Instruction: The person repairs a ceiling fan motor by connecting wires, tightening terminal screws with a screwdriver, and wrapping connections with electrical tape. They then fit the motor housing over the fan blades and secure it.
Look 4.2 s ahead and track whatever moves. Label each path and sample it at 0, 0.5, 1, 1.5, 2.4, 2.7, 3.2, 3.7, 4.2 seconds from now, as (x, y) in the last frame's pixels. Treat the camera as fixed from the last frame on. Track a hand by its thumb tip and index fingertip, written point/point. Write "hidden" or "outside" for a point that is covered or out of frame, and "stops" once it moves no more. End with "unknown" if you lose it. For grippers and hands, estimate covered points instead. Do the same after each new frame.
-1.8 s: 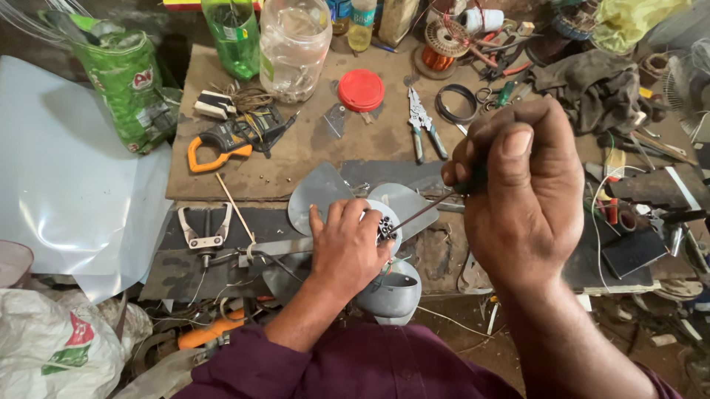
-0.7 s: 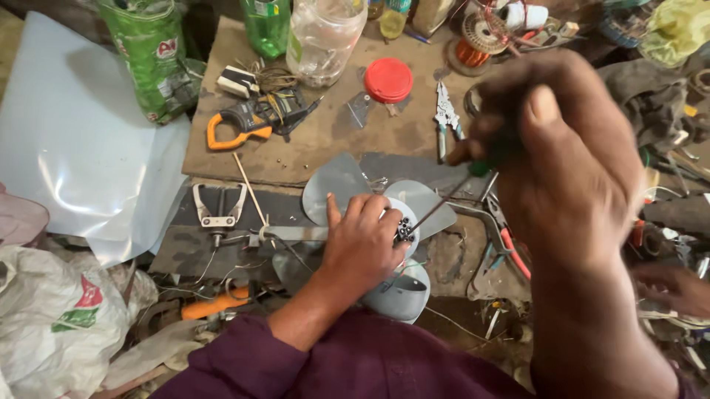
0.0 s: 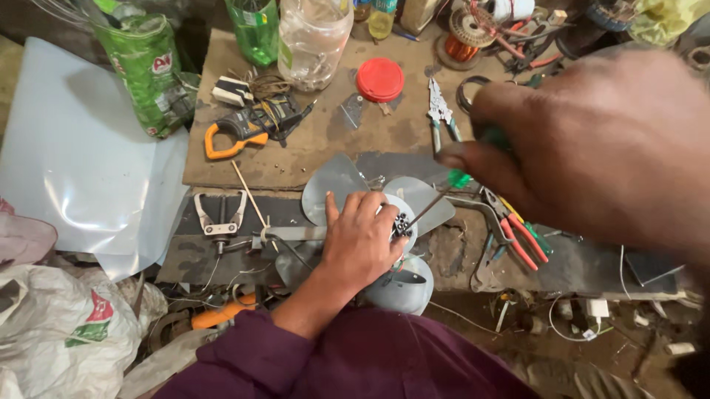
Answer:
green screwdriver with bare steel shaft: (455, 183) (477, 160) (456, 196) (491, 161) (576, 225) (556, 217) (555, 231) stops
green screwdriver with yellow shaft: (519, 219) (519, 219) (519, 219) (519, 219) (519, 219) (519, 219) (519, 219) (519, 219) (544, 206)
grey fan motor with blades: (390, 224) (389, 224) (389, 221) (389, 219) (391, 222) (392, 223) (392, 227) (405, 229) (403, 235)
left hand: (403, 243)/(392, 214) (404, 241)/(392, 214) (404, 240)/(391, 213) (403, 238)/(391, 210) (397, 241)/(387, 209) (403, 239)/(387, 209) (402, 240)/(391, 211) (401, 242)/(387, 221) (421, 254)/(397, 230)
right hand: (462, 154)/(500, 134) (467, 181)/(485, 140) (454, 207)/(448, 176) (521, 154)/(530, 119) (583, 246)/(588, 238) (550, 242)/(556, 231) (519, 243)/(522, 233) (528, 242)/(537, 228) (557, 210)/(567, 211)

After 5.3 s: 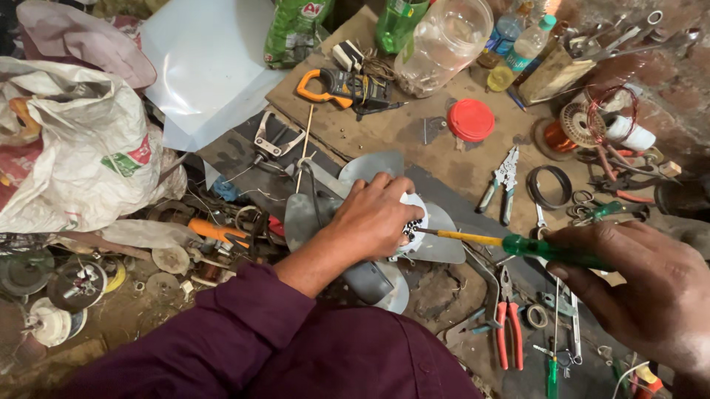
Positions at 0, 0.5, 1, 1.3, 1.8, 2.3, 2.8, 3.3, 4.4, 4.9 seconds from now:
green screwdriver with yellow shaft: (508, 244) (486, 235) (453, 239) (447, 210) (432, 195) (443, 209) (456, 206) (445, 200) (559, 310) (567, 315)
white cylindrical capacitor: hidden hidden hidden hidden hidden hidden hidden hidden (399, 206) (371, 221)
left hand: (402, 243)/(419, 218) (399, 238)/(413, 220) (396, 231)/(408, 220) (399, 227)/(408, 221) (397, 236)/(407, 218) (401, 228)/(410, 220) (403, 234)/(412, 219) (404, 237)/(416, 216) (380, 228)/(421, 185) (381, 242)/(370, 200)
right hand: (558, 269)/(554, 235) (542, 265)/(546, 235) (511, 287)/(513, 251) (501, 240)/(524, 214) (469, 220)/(493, 192) (491, 238)/(490, 206) (504, 225)/(532, 195) (469, 218)/(500, 191) (603, 330)/(604, 325) (603, 338)/(604, 335)

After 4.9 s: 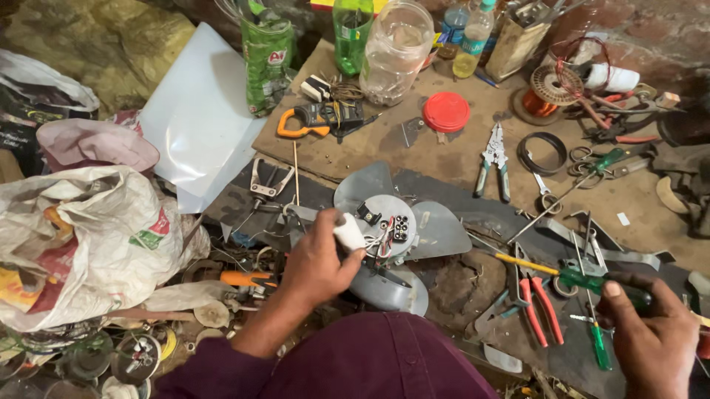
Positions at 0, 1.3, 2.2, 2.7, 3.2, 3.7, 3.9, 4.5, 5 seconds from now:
green screwdriver with yellow shaft: (560, 274) (424, 225) (362, 208) (369, 210) (373, 208) (371, 207) (359, 200) (312, 173) (328, 168)
white cylindrical capacitor: (349, 233) (341, 261) stops
black plastic capacitor clamp: (368, 215) (349, 212) stops
left hand: (360, 250)/(339, 213) (347, 226)/(357, 204) (350, 222)/(361, 204) stops
right hand: (612, 287)/(613, 284) (476, 242)/(474, 212) (383, 225)/(395, 197) (392, 229)/(406, 203) (391, 226)/(409, 206) (389, 223)/(407, 200) (374, 213)/(393, 196) (314, 179)/(330, 163) (326, 172)/(361, 135)

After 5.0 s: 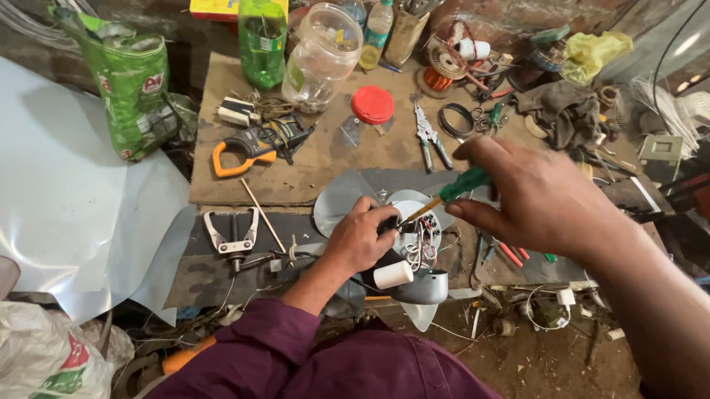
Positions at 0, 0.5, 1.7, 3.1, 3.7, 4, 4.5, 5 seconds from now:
green screwdriver with yellow shaft: (443, 196) (442, 205) hidden hidden hidden (471, 212) (486, 221) (481, 217)
black plastic capacitor clamp: (388, 224) (392, 222) (388, 217) hidden (393, 227) (410, 228) (417, 231) (409, 229)
right hand: (451, 201)/(466, 157) (462, 209)/(461, 190) (454, 206)/(474, 190) (436, 189)/(436, 180) (476, 231)/(488, 194) (490, 218)/(511, 203) (503, 221)/(512, 199) (491, 222)/(507, 193)

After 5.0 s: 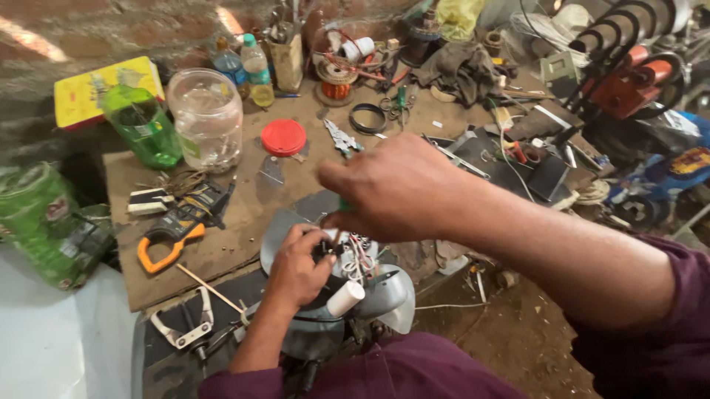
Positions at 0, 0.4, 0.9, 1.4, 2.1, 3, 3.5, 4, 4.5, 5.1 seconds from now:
green screwdriver with yellow shaft: (341, 222) (339, 220) (347, 222) (369, 215) (404, 196) (419, 198) (419, 198) (419, 198) (390, 218) (485, 267)
black plastic capacitor clamp: (323, 249) (322, 248) (329, 251) (326, 255) (322, 256) (419, 268) (423, 260) (398, 267) (370, 278) (335, 260)
left hand: (332, 259)/(328, 240) (330, 258)/(327, 238) (332, 259)/(331, 243) (327, 263)/(324, 246) (331, 256)/(323, 245) (419, 273)/(408, 255) (420, 259)/(409, 246) (389, 273)/(382, 261) (367, 279)/(362, 267) (333, 264)/(338, 250)
right hand: (339, 226)/(343, 194) (344, 219)/(347, 192) (351, 229)/(360, 196) (384, 201)/(389, 182) (422, 204)/(423, 195) (447, 264)/(438, 243) (444, 272)/(435, 241) (493, 222)/(486, 209) (406, 241)/(410, 224) (533, 279)/(530, 256)

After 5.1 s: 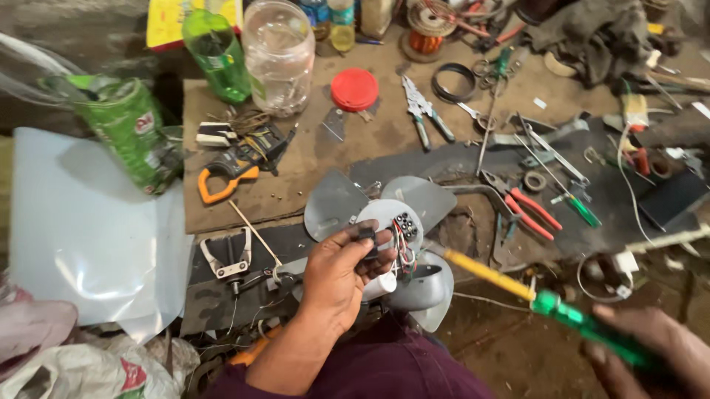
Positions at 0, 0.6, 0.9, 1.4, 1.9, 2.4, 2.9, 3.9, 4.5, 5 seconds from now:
green screwdriver with yellow shaft: (535, 298) (458, 333) (453, 329) (432, 331) (426, 334) (427, 325) (428, 323) (484, 208) (514, 193) (514, 193)
black plastic capacitor clamp: (368, 239) (371, 256) (373, 253) (378, 256) (381, 257) (380, 254) (381, 255) (388, 299) (467, 299) (488, 261)
left hand: (365, 243)/(375, 230) (369, 252)/(382, 238) (370, 255)/(384, 240) (371, 251)/(385, 237) (374, 251)/(390, 242) (374, 249)/(390, 236) (376, 254)/(389, 239) (391, 287)/(391, 280) (456, 293)/(445, 285) (446, 256)/(437, 240)
right hand: (592, 333)/(599, 306) (496, 385)/(509, 358) (495, 382)/(499, 358) (470, 391)/(469, 354) outside/(465, 352) (464, 390)/(490, 357) (462, 390)/(493, 358) (503, 226)/(507, 211) (473, 304)/(458, 275) (483, 267)/(478, 252)

